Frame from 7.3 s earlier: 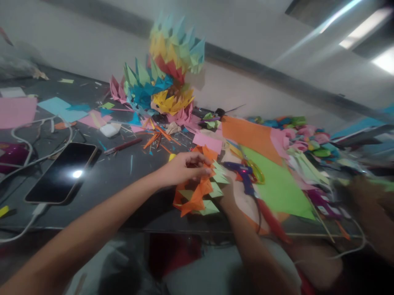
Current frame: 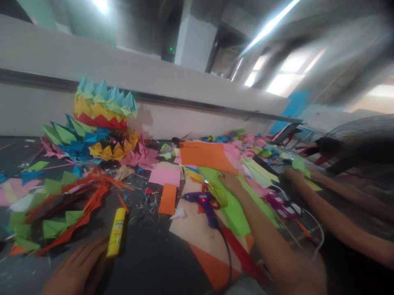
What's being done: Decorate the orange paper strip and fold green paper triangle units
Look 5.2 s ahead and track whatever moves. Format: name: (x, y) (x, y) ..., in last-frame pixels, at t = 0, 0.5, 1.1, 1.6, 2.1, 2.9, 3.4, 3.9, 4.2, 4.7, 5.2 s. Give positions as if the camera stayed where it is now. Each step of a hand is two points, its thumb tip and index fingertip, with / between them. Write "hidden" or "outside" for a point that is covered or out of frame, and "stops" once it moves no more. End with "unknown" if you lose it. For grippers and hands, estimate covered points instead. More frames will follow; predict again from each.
large light green paper sheet: hidden hidden hidden hidden hidden hidden hidden hidden (223, 104) (81, 262) outside
bright green paper sheet: (234, 205) (231, 201) (232, 206) (229, 187) (235, 184) (250, 196) (237, 182) (236, 170) (214, 229) stops
large orange paper sheet: (206, 156) (207, 152) (206, 154) (198, 153) (201, 151) (201, 148) (196, 145) (191, 144) (203, 155) stops
small pale green paper piece: hidden hidden hidden hidden hidden hidden hidden hidden (203, 144) (163, 164) (163, 164)
left hand: (102, 262)/(107, 245) (102, 263)/(108, 245) (101, 263)/(106, 247) (104, 259)/(108, 245) (104, 258)/(109, 244) (102, 254)/(110, 243) (102, 254)/(112, 241) (101, 255)/(112, 243) (101, 254)/(111, 242) outside/(77, 243) outside/(61, 281)
right hand: (217, 175)/(218, 172) (214, 168)/(215, 163) (211, 177)/(216, 164) (224, 161)/(224, 152) (230, 150)/(228, 147) (198, 163)/(201, 161) (198, 158)/(200, 155) (214, 142)/(214, 143) (249, 109)/(246, 107) outside unknown

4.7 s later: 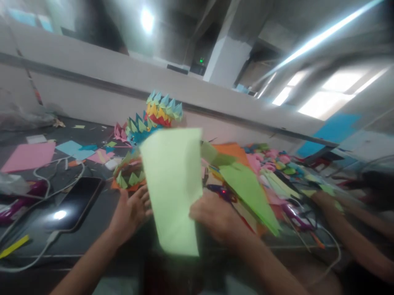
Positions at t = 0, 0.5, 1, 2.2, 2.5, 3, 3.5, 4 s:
large light green paper sheet: (174, 188) (147, 221) (150, 220) (152, 221) (152, 220) (155, 234) (189, 255) (194, 232)
blue hot glue gun: (223, 193) (223, 193) (223, 193) (215, 179) (200, 165) (198, 168) stops
yellow glue stick: (164, 195) (164, 195) (164, 195) (164, 195) (164, 195) (164, 195) (164, 195) (159, 181)
left hand: (127, 185)/(156, 188) (142, 215)/(139, 210) (143, 217)/(140, 210) (144, 214)/(141, 209) (145, 215)/(141, 209) (148, 221)/(150, 212) (172, 242)/(178, 235) (159, 198)/(166, 197)
right hand: (201, 215)/(188, 219) (295, 226)/(271, 212) (304, 250)/(267, 226) (223, 185)/(221, 189) (202, 168)/(204, 168) (190, 217)/(185, 205) (199, 281)/(187, 262) (219, 227)/(219, 221)

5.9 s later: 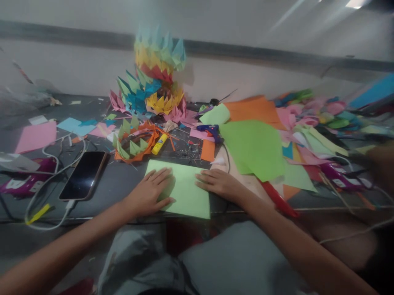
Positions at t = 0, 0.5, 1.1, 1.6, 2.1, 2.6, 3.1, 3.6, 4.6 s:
large light green paper sheet: (179, 189) (178, 189) (179, 190) (179, 192) (176, 190) (176, 188) (176, 187) (183, 162) (185, 191)
left hand: (173, 200)/(174, 179) (173, 200)/(174, 179) (173, 201)/(175, 180) (177, 184)/(177, 175) (167, 182)/(169, 166) (160, 181)/(158, 164) (170, 173)/(172, 161) (164, 151)/(161, 153) (164, 174)/(174, 174)
right hand: (206, 184)/(196, 183) (207, 185)/(197, 183) (207, 185)/(197, 184) (192, 179)/(185, 170) (201, 179)/(193, 166) (210, 179)/(207, 169) (212, 176)/(216, 185) (219, 170)/(226, 156) (213, 184)/(193, 183)

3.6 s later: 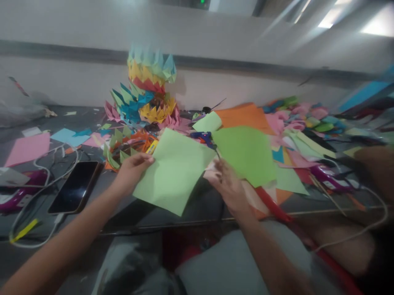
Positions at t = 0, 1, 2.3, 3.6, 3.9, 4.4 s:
large light green paper sheet: (174, 170) (179, 199) (173, 196) (182, 197) (184, 202) hidden
left hand: (156, 160)/(153, 161) (157, 182)/(167, 182) (155, 212)/(167, 179) (161, 182)/(168, 168) (182, 179)/(187, 162) unknown
right hand: (210, 177)/(217, 162) (206, 190)/(186, 190) (178, 193)/(176, 182) (201, 196)/(200, 181) (206, 184)/(197, 181) (180, 185)/(178, 175)

